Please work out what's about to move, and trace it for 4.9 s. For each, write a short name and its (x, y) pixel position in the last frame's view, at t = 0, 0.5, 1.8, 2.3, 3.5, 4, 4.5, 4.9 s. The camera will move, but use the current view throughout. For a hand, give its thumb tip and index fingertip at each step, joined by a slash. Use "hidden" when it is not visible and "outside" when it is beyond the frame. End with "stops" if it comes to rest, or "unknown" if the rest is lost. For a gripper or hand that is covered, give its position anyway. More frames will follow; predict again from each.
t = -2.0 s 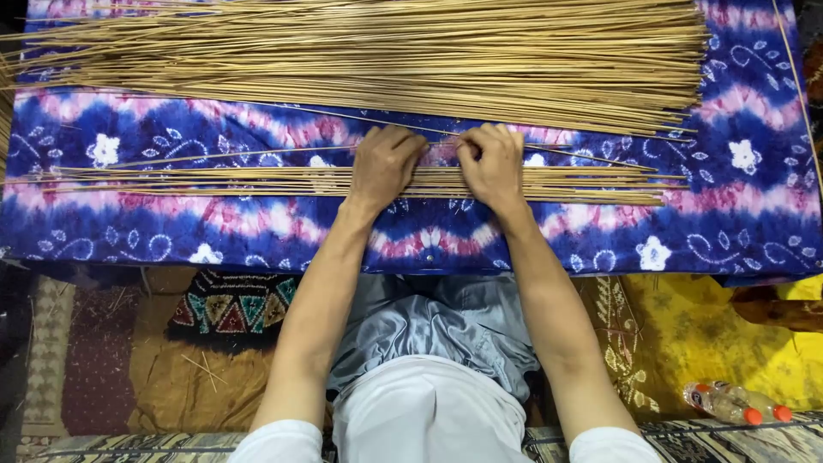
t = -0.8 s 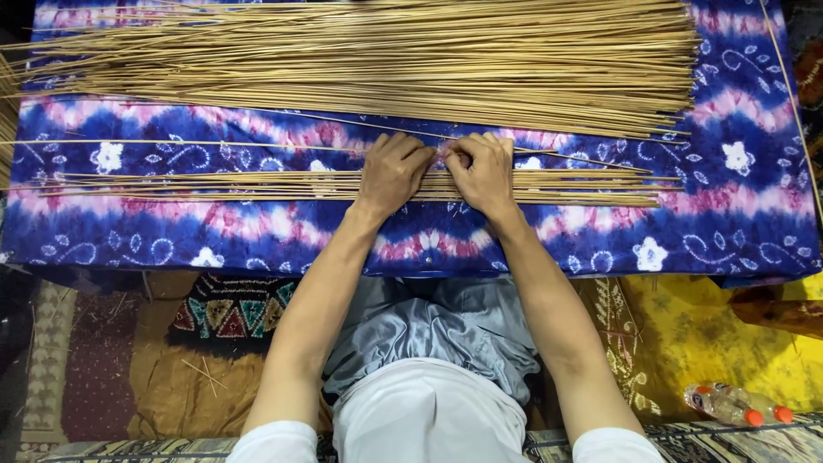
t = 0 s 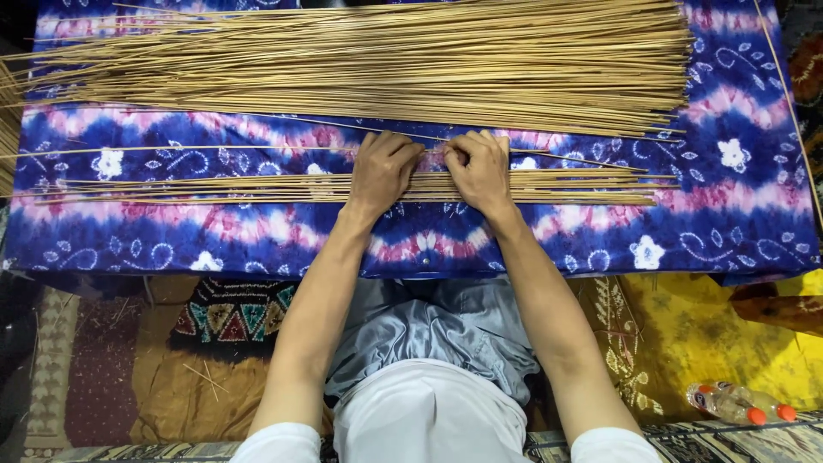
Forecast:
left hand: (418, 150)/(421, 151) (415, 148)/(420, 151) (402, 140)/(406, 142) (416, 142)/(420, 144) (411, 144)/(416, 147) (412, 146)/(417, 150) (409, 148)/(416, 149) (404, 144)/(404, 146)
right hand: (445, 151)/(447, 153) (450, 149)/(450, 152) (463, 142)/(461, 145) (451, 147)/(453, 150) (454, 148)/(456, 151) (450, 151)/(451, 153) (456, 150)/(459, 152) (473, 145)/(469, 147)

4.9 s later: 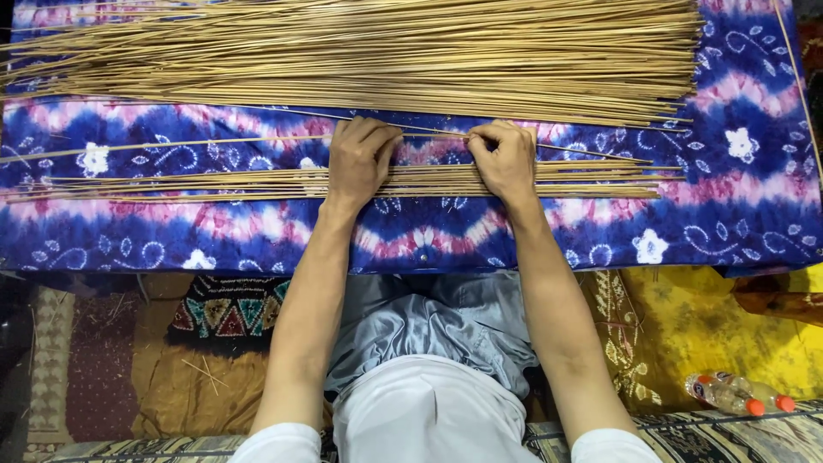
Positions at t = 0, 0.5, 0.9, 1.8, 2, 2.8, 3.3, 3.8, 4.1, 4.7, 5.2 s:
thin tan reed stick: (255, 139) (249, 146) (248, 148) (250, 151) (252, 152) (248, 159) (246, 156) (246, 155) (246, 153) (248, 154) (258, 155)
left hand: (400, 136)/(400, 138) (418, 145)/(423, 148) (417, 146)/(423, 148) (418, 149)/(420, 151) (417, 149)/(418, 151) (419, 153)/(421, 156) (420, 151)/(422, 154) (421, 150)/(423, 154) (416, 149)/(419, 152) (419, 149)/(422, 152) (425, 152)/(427, 155)
right hand: (471, 136)/(467, 138) (440, 145)/(440, 146) (446, 146)/(448, 148) (441, 149)/(442, 149) (448, 148)/(445, 150) (442, 155)/(448, 158) (442, 152)/(448, 156) (439, 151)/(451, 157) (450, 148)/(446, 151) (448, 150)/(450, 152) (441, 155)/(447, 157)

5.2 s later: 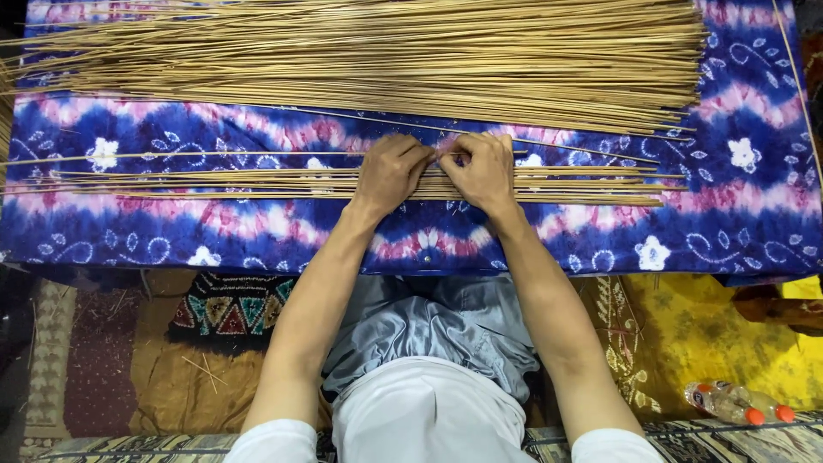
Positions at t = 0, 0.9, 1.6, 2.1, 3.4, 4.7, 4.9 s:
left hand: (428, 153)/(430, 155) (425, 147)/(422, 148) (425, 147)/(423, 148) (420, 147)/(418, 147) stops
right hand: (444, 156)/(450, 158) (452, 152)/(455, 155) (448, 153)/(460, 159) (460, 149)/(458, 152) (457, 149)/(452, 151) (464, 145)/(459, 148) (458, 148)/(460, 152)

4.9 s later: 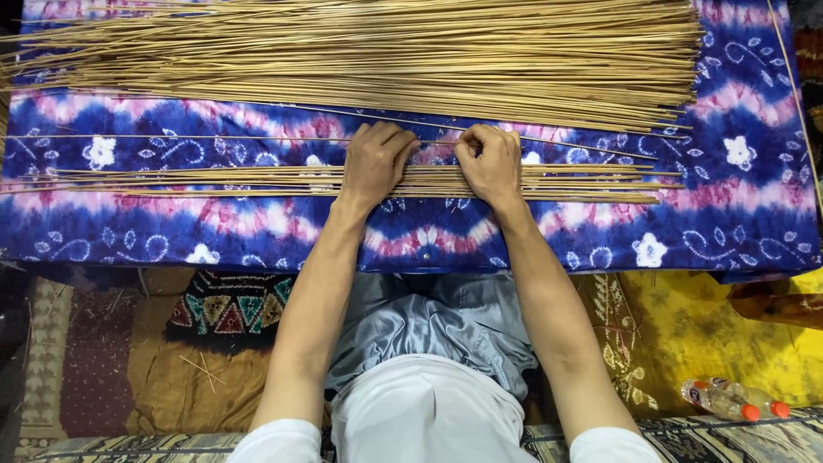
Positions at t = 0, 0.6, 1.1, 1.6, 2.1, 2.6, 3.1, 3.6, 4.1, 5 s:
right hand: (458, 144)/(460, 149) (465, 142)/(463, 141) (462, 145)/(461, 143) (454, 145)/(461, 149) (455, 148)/(460, 150) (466, 145)/(461, 148) (463, 144)/(461, 147) (454, 144)/(460, 148) (450, 148)/(461, 153) (439, 153)/(450, 158)

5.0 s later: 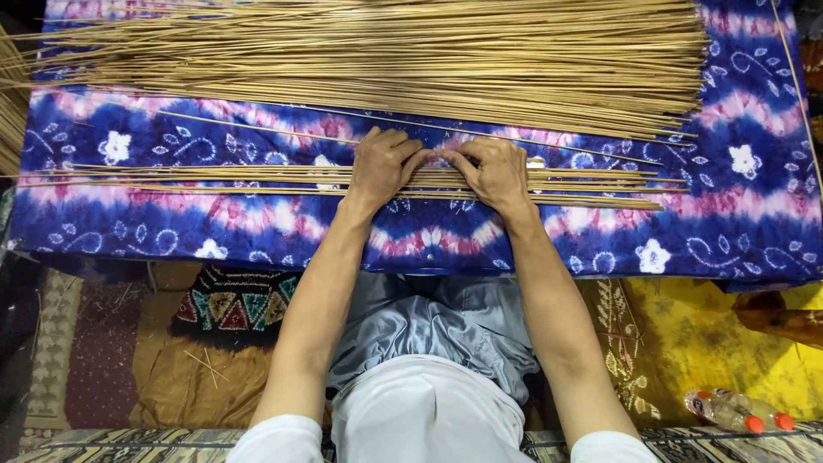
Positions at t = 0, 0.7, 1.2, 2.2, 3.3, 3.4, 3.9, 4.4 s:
thin tan reed stick: (296, 134) (302, 160) (333, 216) (427, 272) (520, 337) (525, 340) (538, 349) (534, 349)
left hand: (430, 150)/(420, 150) (432, 178)/(423, 179) (424, 225)/(416, 221) (410, 274)/(408, 274) (386, 346)/(379, 343) (379, 350)/(370, 346) (393, 354)/(383, 352) (383, 353)/(376, 349)
right hand: (447, 154)/(458, 160) (456, 183)/(462, 190) (462, 230)/(468, 230) (451, 274)/(443, 269) (464, 335)/(453, 334) (474, 338)/(461, 338) (469, 342)/(455, 343) (474, 340)/(463, 340)

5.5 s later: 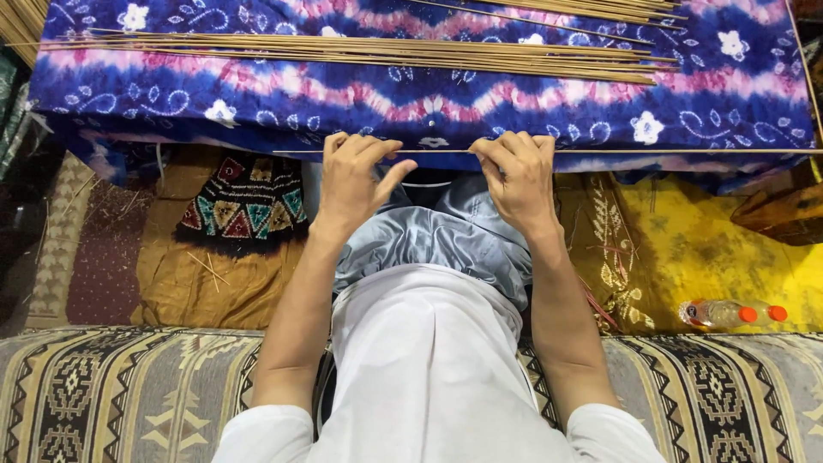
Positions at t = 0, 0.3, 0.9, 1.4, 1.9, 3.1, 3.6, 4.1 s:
thin tan reed stick: (547, 150) (546, 153) (537, 140) (527, 105) (538, 45) outside outside (537, 7)
left hand: (411, 162)/(400, 148) (424, 153)/(422, 149) (413, 135)/(409, 144) (412, 116)/(407, 101) (411, 54)/(407, 42) outside outside outside
right hand: (477, 150)/(471, 151) (472, 153)/(466, 156) (466, 143)/(461, 146) (460, 105)/(458, 113) (460, 45)/(459, 52) (488, 3)/outside outside (476, 12)/(468, 10)

